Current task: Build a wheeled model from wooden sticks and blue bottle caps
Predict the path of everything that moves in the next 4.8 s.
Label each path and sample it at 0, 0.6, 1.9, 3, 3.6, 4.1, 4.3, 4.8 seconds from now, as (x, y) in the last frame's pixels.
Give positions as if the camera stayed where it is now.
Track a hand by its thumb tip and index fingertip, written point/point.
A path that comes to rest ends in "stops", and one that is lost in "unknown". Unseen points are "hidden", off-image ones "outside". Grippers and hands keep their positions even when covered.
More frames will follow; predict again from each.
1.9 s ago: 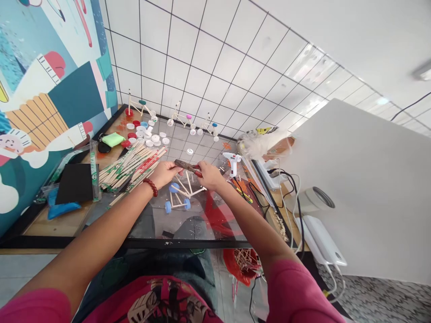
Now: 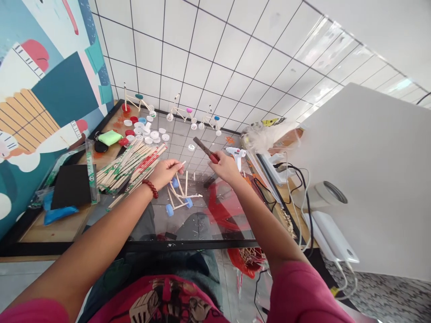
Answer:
red-handled cutting pliers: (210, 154) (210, 172) hidden (232, 182) stops
short wooden stick: (182, 164) (184, 165) (191, 169) (184, 166) (191, 168) (193, 175) stops
left hand: (183, 165)/(182, 173) (187, 168)/(185, 167) (192, 170)/(189, 167) (188, 169)/(186, 169) (193, 173)/(190, 175) (194, 172)/(188, 170) (191, 169)/(186, 167) (189, 167)/(184, 165)
right hand: (209, 164)/(210, 159) (206, 178)/(213, 174) (197, 171)/(192, 166) (199, 170)/(196, 166) (193, 175)/(188, 165) (195, 180)/(191, 174) (196, 189)/(194, 175) (190, 185)/(191, 182)

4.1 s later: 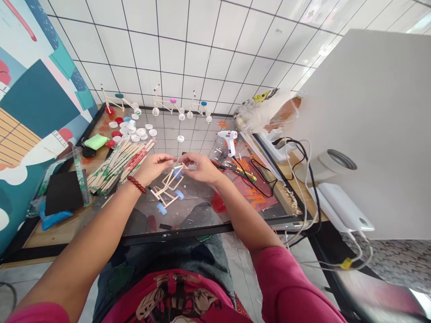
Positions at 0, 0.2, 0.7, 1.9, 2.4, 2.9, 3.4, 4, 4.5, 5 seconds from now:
wooden stick frame with one blue cap: (166, 184) (166, 184) (166, 184) (178, 157) (178, 155) (181, 152) (179, 152) (178, 158) stops
short wooden stick: (181, 166) (181, 167) (181, 168) (181, 160) (183, 160) (184, 156) (183, 155) hidden hidden hidden
left hand: (179, 162)/(176, 161) (176, 159)/(174, 158) (174, 158)/(172, 157) (175, 160)/(175, 157) (173, 158)/(175, 154) stops
right hand: (183, 171)/(179, 165) (186, 178)/(181, 165) (178, 175)/(180, 173) (183, 161)/(187, 160) (185, 161)/(190, 160) (187, 157)/(192, 157) (188, 155)/(190, 155) (176, 165)/(178, 152) (179, 165)/(179, 157) (182, 156)/(181, 156)

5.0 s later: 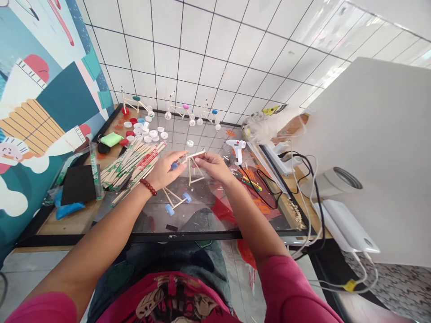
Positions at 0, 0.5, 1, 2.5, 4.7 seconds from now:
wooden stick frame with one blue cap: (191, 163) (180, 163) (185, 168) (186, 160) (174, 157)
left hand: (185, 164)/(188, 156) (182, 160)/(185, 164) (187, 163)/(188, 170) (189, 162)/(184, 165) (174, 158)/(173, 147)

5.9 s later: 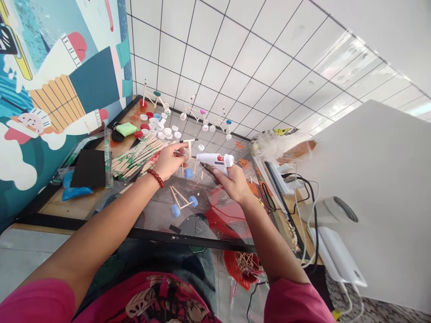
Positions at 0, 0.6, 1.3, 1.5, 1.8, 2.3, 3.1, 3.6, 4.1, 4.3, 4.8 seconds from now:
white hot glue gun: (217, 161) (216, 162) (219, 163) (220, 163) (221, 164) (233, 160) (233, 161) (241, 154) (231, 159) (234, 160) (235, 163)
wooden stick frame with one blue cap: (189, 158) (189, 158) (189, 156) (190, 154) (192, 155) (192, 157) (171, 153) (191, 152) (191, 156) stops
left hand: (189, 159)/(190, 148) (189, 158)/(191, 147) (187, 158)/(191, 147) (189, 158)/(194, 149) (190, 158)/(195, 149) (192, 157)/(191, 142) (181, 152)/(182, 139) (191, 154)/(190, 143) (189, 158)/(193, 153) stops
right hand: (213, 170)/(211, 168) (212, 170)/(208, 165) (215, 171)/(211, 164) (216, 172)/(211, 164) (217, 172)/(212, 166) (230, 169)/(219, 166) (231, 170)/(216, 166) (236, 159)/(230, 157) (228, 165)/(228, 161) (230, 165)/(232, 161) (229, 167)/(233, 163)

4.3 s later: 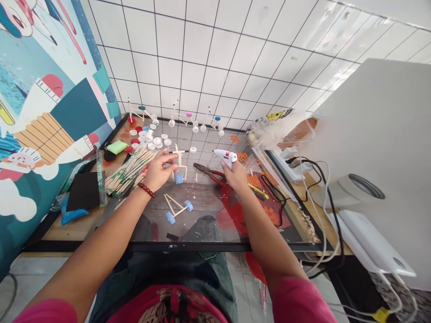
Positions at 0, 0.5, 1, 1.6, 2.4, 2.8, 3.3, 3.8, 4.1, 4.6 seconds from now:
left hand: (178, 166)/(180, 158) (179, 167)/(179, 158) (178, 166)/(180, 158) (179, 167)/(182, 159) (182, 170)/(182, 163) (184, 168)/(183, 166) (185, 164)/(182, 172) stops
right hand: (223, 163)/(225, 158) (224, 164)/(229, 160) (234, 158)/(236, 155) (186, 170)/(185, 168) (188, 160)/(186, 158) (185, 158)/(188, 162) (186, 160)/(188, 164) (187, 162)/(189, 165) (187, 163)/(189, 166) (188, 164)/(192, 170)

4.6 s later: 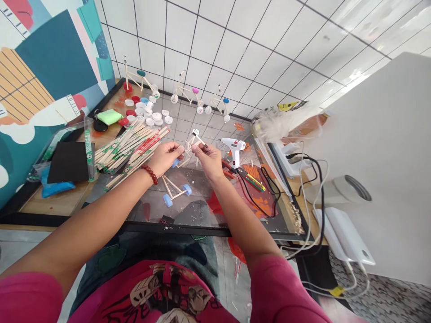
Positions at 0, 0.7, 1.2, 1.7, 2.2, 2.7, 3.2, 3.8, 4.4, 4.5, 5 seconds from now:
left hand: (189, 147)/(183, 154) (189, 147)/(183, 155) (188, 147)/(184, 153) (195, 159)/(187, 142) (191, 152)/(189, 141) (187, 142)/(186, 151) (192, 157)/(189, 140) (193, 159)/(190, 136) (186, 157)/(185, 140) (187, 157)/(184, 140) (184, 155)/(182, 138)
right hand: (192, 145)/(195, 153) (192, 147)/(195, 154) (194, 147)/(192, 141) (198, 142)/(195, 142) (201, 140)/(198, 138) (198, 145)/(196, 145) (206, 137)/(201, 144) (203, 138)/(199, 141) (197, 142)/(194, 145) (197, 143)/(194, 145) (195, 145)/(193, 144)

